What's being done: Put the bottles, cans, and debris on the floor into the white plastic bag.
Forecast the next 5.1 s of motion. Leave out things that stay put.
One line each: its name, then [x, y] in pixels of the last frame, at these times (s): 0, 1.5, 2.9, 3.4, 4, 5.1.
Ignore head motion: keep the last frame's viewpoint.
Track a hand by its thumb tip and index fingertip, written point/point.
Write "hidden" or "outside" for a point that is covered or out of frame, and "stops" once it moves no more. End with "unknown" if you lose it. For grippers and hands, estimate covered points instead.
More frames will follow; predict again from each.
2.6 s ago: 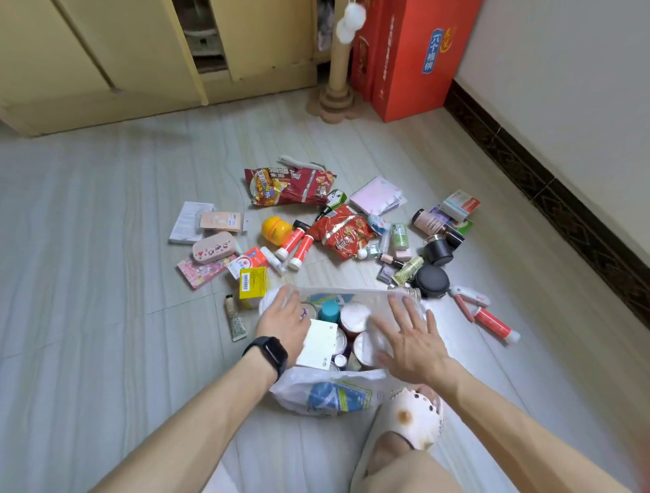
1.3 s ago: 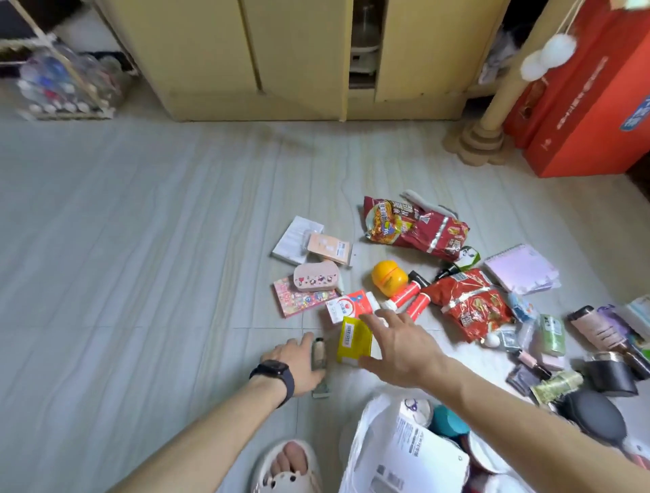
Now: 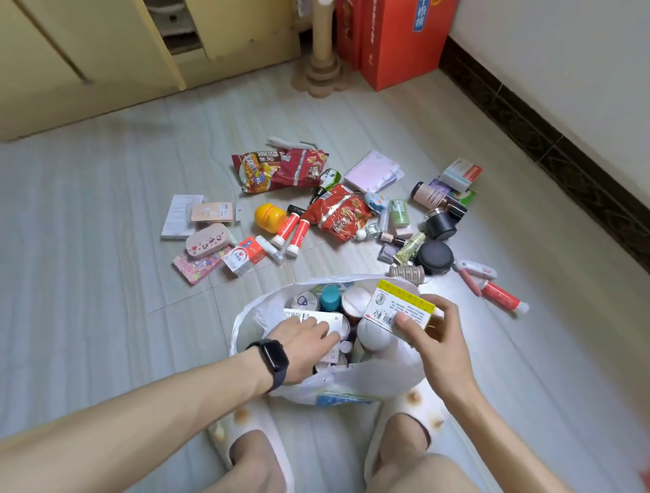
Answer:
white plastic bag: [330, 361] [330, 347] [334, 368] [285, 311] stops
yellow and white box: [399, 309] hidden [311, 336] stops
small red and white box: [244, 256] [244, 256] [244, 256] [244, 256] [247, 257] [369, 295]
red tube with white cap: [298, 237] [298, 237] [298, 237] [298, 237] [292, 247] [366, 364]
left hand: [311, 355]/[332, 333] [231, 263]/[243, 256] [286, 367]/[292, 303] [233, 262]/[224, 235] [243, 267]/[251, 245] [372, 282]/[359, 274]
right hand: [399, 320]/[417, 300] [442, 268]/[451, 264] [387, 370]/[381, 305] [285, 258]/[272, 239] [297, 249]/[296, 240] [353, 310]/[361, 277]

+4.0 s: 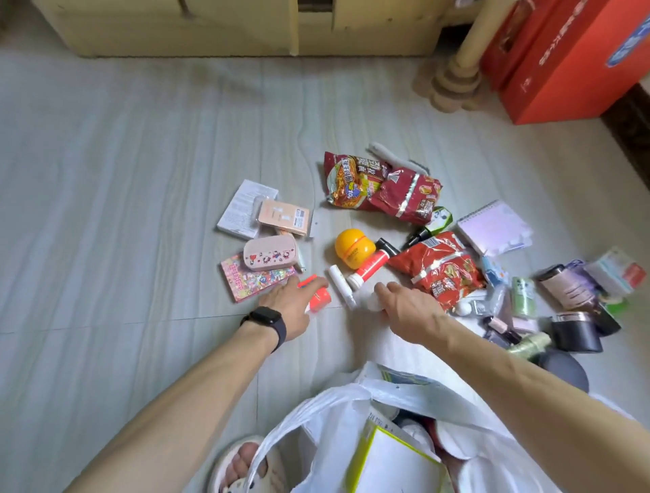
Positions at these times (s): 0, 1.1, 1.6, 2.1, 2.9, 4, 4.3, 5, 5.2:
white plastic bag: [391, 437] [391, 437] outside outside [374, 439] stops
small red and white box: [314, 294] [530, 473] [451, 479] outside stops
red tube with white cap: [376, 301] outside hidden hidden hidden hidden hidden hidden hidden
red tube with white cap: [369, 268] [369, 268] [369, 268] [369, 268] [369, 268] outside outside stops
small clear spray bottle: [341, 286] [341, 286] [341, 286] [341, 286] [339, 282] [463, 406] [483, 466] outside outside
left hand: [307, 307]/[325, 281] outside/[556, 466] outside/[428, 441] outside/[470, 435] [314, 306]/[333, 274] [482, 465]/[460, 417] outside/[490, 467] [391, 473]/[378, 381] [395, 479]/[393, 393]
right hand: [383, 306]/[382, 293] outside/[553, 467] outside/[500, 475] outside/[474, 486] [391, 306]/[364, 272] outside outside outside outside

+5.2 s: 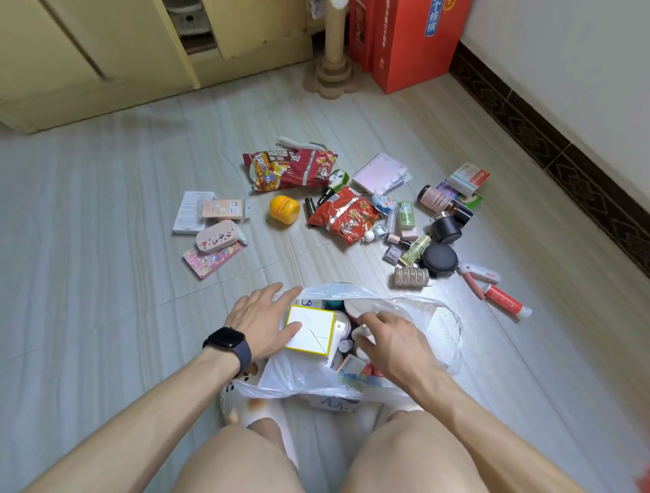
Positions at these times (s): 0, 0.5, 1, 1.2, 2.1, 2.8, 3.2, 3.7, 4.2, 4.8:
white plastic bag: [340, 361] [340, 361] [338, 326] [340, 334] [335, 348] [338, 345] [338, 345] [338, 345] [338, 345] [338, 356]
small clear spray bottle: [364, 333] [353, 346] hidden hidden hidden hidden hidden hidden hidden hidden
ribbed rose-gold bottle: [410, 278] [410, 278] [410, 278] [410, 278] [410, 278] [410, 278] [404, 282] [398, 260] [368, 347] [368, 347]
bright red instant noodle packet: [345, 215] [345, 215] [345, 215] [345, 215] [345, 215] [345, 215] [353, 214] [336, 211] [318, 195] [336, 301]
left hand: [301, 322]/[298, 282] [283, 324]/[252, 293] [262, 240]/[262, 243] [255, 287]/[247, 303] [269, 375]/[296, 298] [276, 275]/[296, 260] [325, 233]/[342, 208] [313, 202]/[322, 202] [279, 172]/[290, 165] [236, 314]/[229, 281]
right hand: [360, 332]/[363, 322] [423, 338]/[461, 301] [416, 243]/[398, 259] [413, 270]/[409, 291] [400, 379]/[403, 290] [422, 279]/[418, 273] [415, 299]/[407, 283] [382, 255]/[390, 244] [346, 235]/[374, 219] [337, 302]/[354, 287]

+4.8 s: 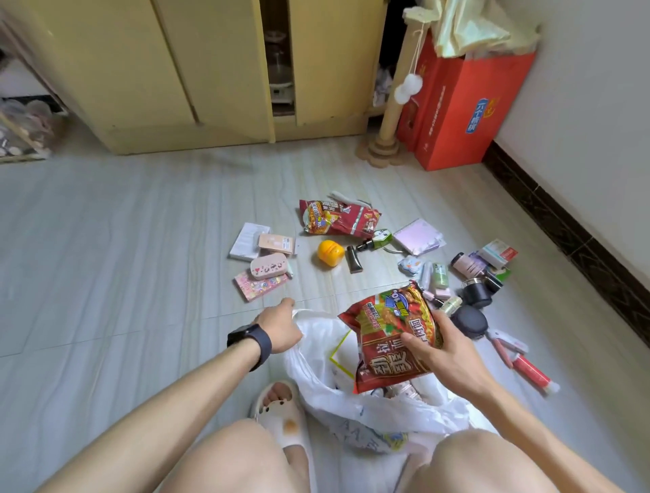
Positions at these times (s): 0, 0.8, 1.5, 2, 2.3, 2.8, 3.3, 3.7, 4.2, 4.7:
white plastic bag: [371, 396] [367, 394] [362, 390] [374, 403] [377, 394] [384, 406] [374, 392] [375, 389] [340, 327] [340, 327]
bright red instant noodle packet: [392, 335] [338, 361] hidden hidden hidden hidden [339, 403] stops
left hand: [299, 333]/[293, 304] [295, 332]/[326, 309] [291, 334]/[305, 323] [369, 349]/[377, 336] [307, 375]/[333, 324] [366, 366]/[363, 367] [321, 401]/[344, 328] [310, 319]/[312, 325] [290, 229]/[284, 207] [325, 235]/[327, 205]
right hand: [401, 334]/[415, 324] [343, 356]/[339, 327] [462, 382]/[515, 389] [439, 353]/[446, 361] [460, 417]/[453, 342] [432, 391]/[425, 379] [448, 429]/[441, 353] [420, 358]/[415, 345] [351, 254]/[342, 231] [343, 234]/[351, 210]

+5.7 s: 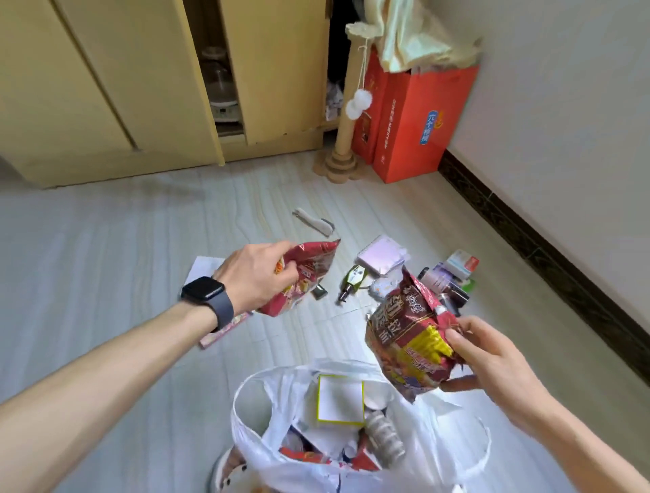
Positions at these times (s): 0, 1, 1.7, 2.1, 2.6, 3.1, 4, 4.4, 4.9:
white plastic bag: [355, 432] [345, 473] [394, 485] outside [351, 455] [327, 407] [324, 370] [326, 340] [268, 160]
maroon instant noodle packet: [302, 272] [370, 370] [413, 413] outside stops
maroon instant noodle packet: [411, 338] [366, 441] stops
left hand: [296, 262]/[300, 251] [368, 349]/[375, 331] [402, 442]/[417, 445] [340, 380]/[351, 332] [277, 365]/[268, 371] [274, 306]/[272, 305] [325, 345]/[326, 324] [324, 331]/[328, 320] [221, 203]/[231, 218]
right hand: [446, 334]/[442, 343] [426, 386]/[429, 384] [475, 380]/[485, 399] [474, 396]/[487, 414] [399, 351]/[389, 345] [400, 296]/[385, 306] [338, 347]/[337, 341] [339, 339]/[336, 336] [345, 184]/[328, 201]

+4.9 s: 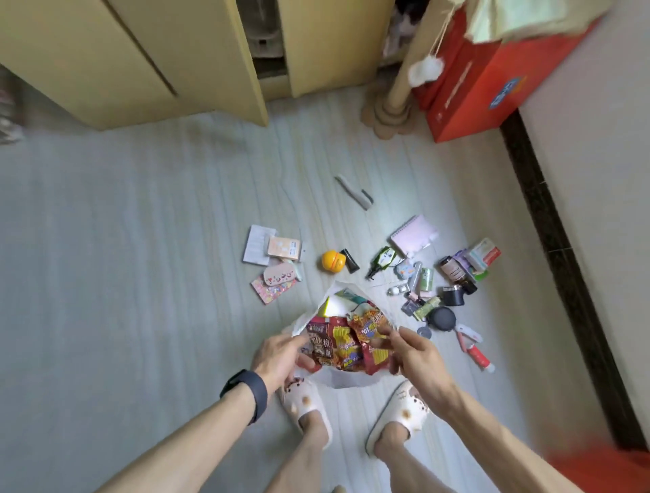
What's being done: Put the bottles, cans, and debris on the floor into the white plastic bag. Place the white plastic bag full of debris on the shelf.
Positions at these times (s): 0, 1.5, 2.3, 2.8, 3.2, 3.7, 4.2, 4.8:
white plastic bag: [343, 341] hidden hidden hidden hidden outside hidden outside

